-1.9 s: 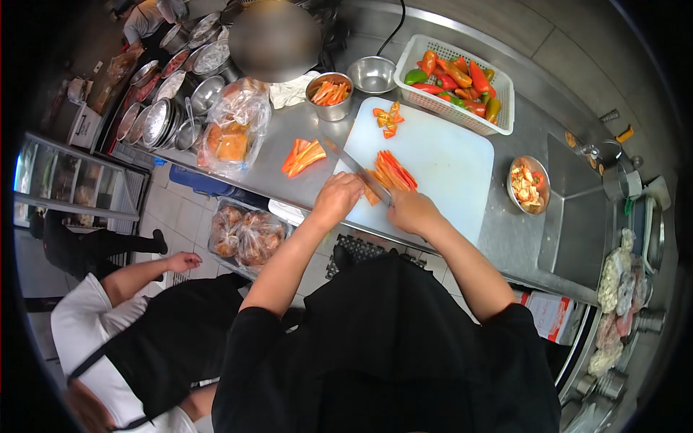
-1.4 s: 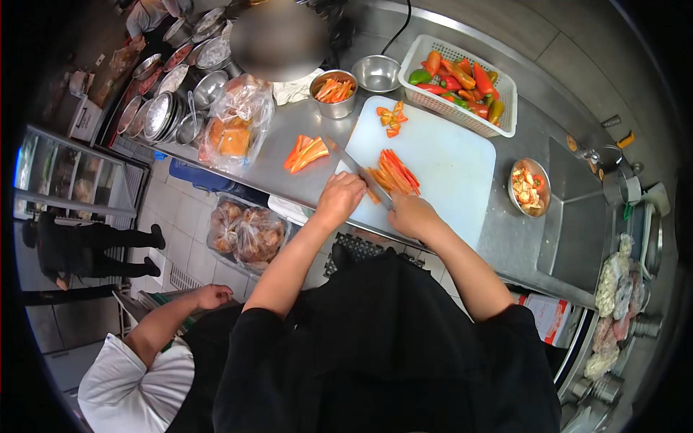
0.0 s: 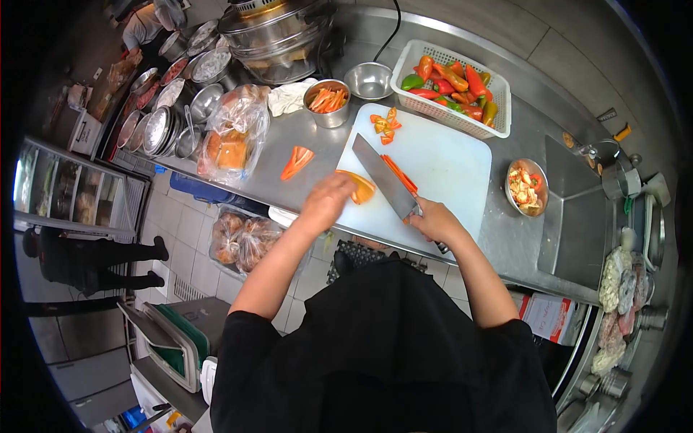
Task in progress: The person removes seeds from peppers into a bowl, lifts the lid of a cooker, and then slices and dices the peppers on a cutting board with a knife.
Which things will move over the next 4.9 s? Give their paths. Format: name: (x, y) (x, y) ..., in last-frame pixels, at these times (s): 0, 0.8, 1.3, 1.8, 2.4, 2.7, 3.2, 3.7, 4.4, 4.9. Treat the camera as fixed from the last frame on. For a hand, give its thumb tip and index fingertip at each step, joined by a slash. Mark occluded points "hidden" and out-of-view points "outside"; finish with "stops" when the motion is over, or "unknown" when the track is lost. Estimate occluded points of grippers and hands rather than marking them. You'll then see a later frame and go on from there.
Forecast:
large chef's knife: (392, 187) (381, 188) (376, 181) (374, 183) (378, 179) (375, 176) (371, 182) (379, 180) (373, 177) (372, 182)
yellow-orange pepper piece: (358, 186) (375, 196) (374, 195) (371, 196) (376, 194) (374, 196) stops
left hand: (345, 192)/(352, 184) (366, 200)/(371, 191) (364, 200)/(370, 190) (364, 201)/(369, 191) (366, 197)/(369, 188) (365, 198)/(366, 189) (364, 198)/(366, 188) (365, 199)/(367, 188) (360, 189)/(360, 182) (360, 189)/(360, 183)
right hand: (410, 218)/(413, 203) (408, 222)/(408, 212) (402, 210)/(402, 202) (398, 211)/(399, 204) (397, 203)/(402, 198) (393, 202)/(399, 197) (390, 203)/(396, 195) (389, 201)/(397, 198) (388, 199)/(395, 194) (390, 204)/(395, 198)

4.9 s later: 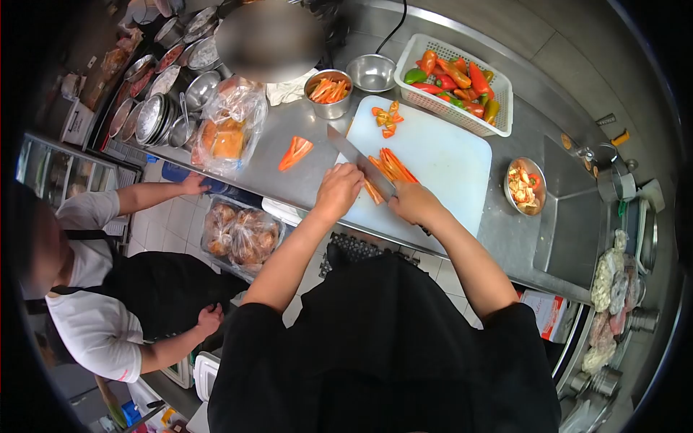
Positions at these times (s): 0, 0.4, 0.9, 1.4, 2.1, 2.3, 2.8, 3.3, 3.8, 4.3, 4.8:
large chef's knife: (375, 175) (375, 176) (377, 179) (373, 171) (385, 191) (389, 186) (388, 186) (387, 193) (380, 182) (374, 181) (383, 187)
yellow-orange pepper piece: (370, 189) (372, 189) (372, 190) (370, 189) (384, 172) hidden hidden hidden hidden hidden hidden
red-orange pepper piece: (296, 153) (296, 153) (296, 153) (296, 153) (289, 142) (299, 139) (351, 182) (371, 183) stops
left hand: (362, 182)/(362, 177) (363, 181)/(361, 177) (363, 181)/(361, 176) (362, 182)/(361, 177) (294, 147)/(292, 138) (302, 146)/(304, 142) (347, 195)/(352, 185) (370, 197)/(374, 190) (367, 198)/(372, 191) (364, 198)/(371, 190) (363, 198)/(363, 190)
right hand: (393, 199)/(397, 192) (394, 200)/(398, 193) (396, 201)/(402, 197) (390, 196)/(394, 190) (402, 213)/(403, 201) (408, 208)/(409, 198) (408, 216)/(411, 200) (410, 223)/(410, 207) (405, 212)/(402, 201) (398, 210)/(396, 198) (406, 214)/(401, 201)

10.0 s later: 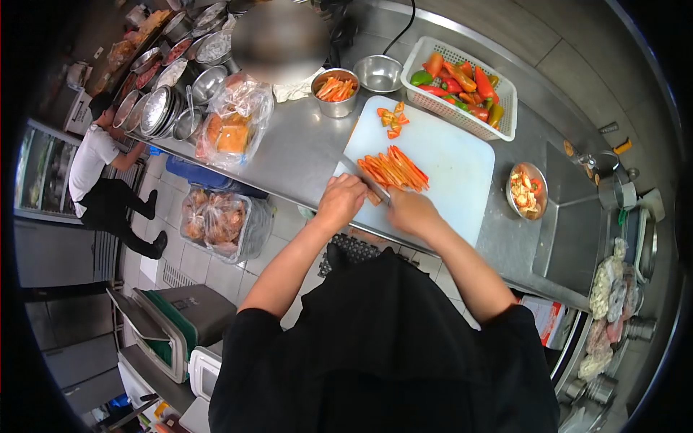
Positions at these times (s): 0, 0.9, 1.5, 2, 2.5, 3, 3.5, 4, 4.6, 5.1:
large chef's knife: (375, 186) (376, 189) (390, 178) (381, 206) (453, 283) (466, 235) (445, 204) (437, 203) stops
bunch of sliced pepper strips: (395, 170) (395, 170) (410, 168) (405, 173) (404, 179) (413, 176) (417, 170) (409, 174) (404, 179) (401, 181)
left hand: (364, 192)/(365, 188) (366, 193)/(366, 190) (376, 178)/(376, 172) (399, 165)/(399, 163) (394, 203)/(421, 165) (417, 202)/(424, 165) (430, 200)/(424, 145) (424, 204)/(425, 152) (421, 167)/(419, 164) (420, 170)/(420, 165)
right hand: (397, 207)/(395, 197) (399, 210)/(399, 201) (409, 211)/(418, 203) (403, 234)/(410, 225) (455, 328)/(466, 319) (455, 274)/(455, 269) (446, 236)/(451, 232) (434, 235)/(441, 233) (432, 232)/(441, 230) (441, 235)/(449, 235)

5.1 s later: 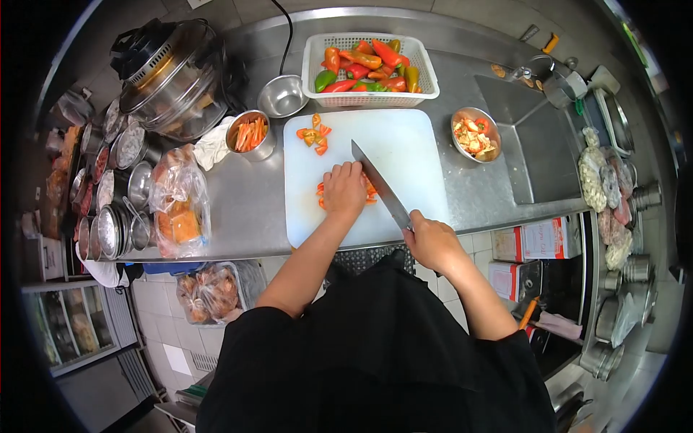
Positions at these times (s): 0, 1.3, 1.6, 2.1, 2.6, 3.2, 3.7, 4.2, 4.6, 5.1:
large chef's knife: (390, 199) (366, 180) (369, 175) (371, 196) (374, 206) (360, 192) (373, 198) (362, 188) (354, 199) (360, 211)
left hand: (360, 173)/(358, 169) (357, 173)/(354, 169) (352, 171)/(349, 169) (351, 177)/(349, 175) (350, 180)/(346, 172) (348, 180)/(345, 174) (341, 178)/(339, 174) (342, 182)/(340, 177) (341, 183)/(340, 178) (336, 183)/(334, 179)
right hand: (407, 228)/(415, 224) (379, 211)/(386, 206) (378, 196)/(384, 194) (386, 223)/(394, 220) (389, 231)/(396, 228) (373, 221)/(380, 220) (387, 228)/(396, 225) (375, 217)/(381, 213) (367, 233)/(374, 232) (375, 240)/(384, 234)

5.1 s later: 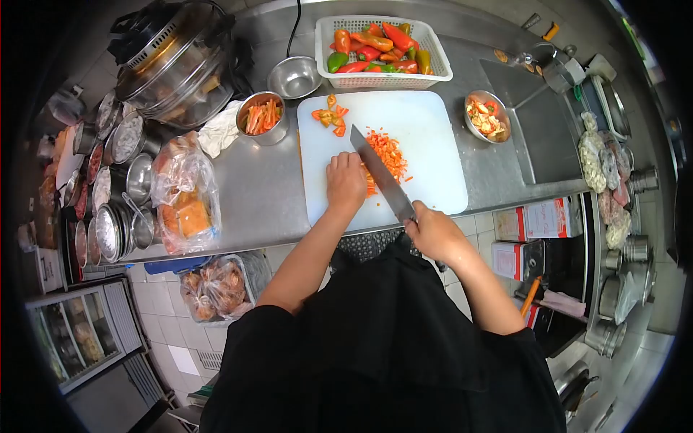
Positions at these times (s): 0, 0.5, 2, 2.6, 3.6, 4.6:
large chef's knife: (391, 189) (388, 175) (386, 193) (381, 182) (359, 192) (350, 175)
bunch of sliced pepper strips: (362, 178) (360, 178) (352, 182) (349, 185) (349, 193) (340, 200)
left hand: (360, 164)/(357, 159) (359, 167)/(357, 161) (349, 166)/(346, 164) (346, 168)/(343, 166) (345, 183)/(343, 181) (329, 192)/(328, 190)
right hand: (408, 218)/(416, 213) (402, 202)/(406, 198) (402, 224)/(409, 220) (397, 214)/(402, 211) (375, 219)/(382, 212) (366, 200)/(373, 193)

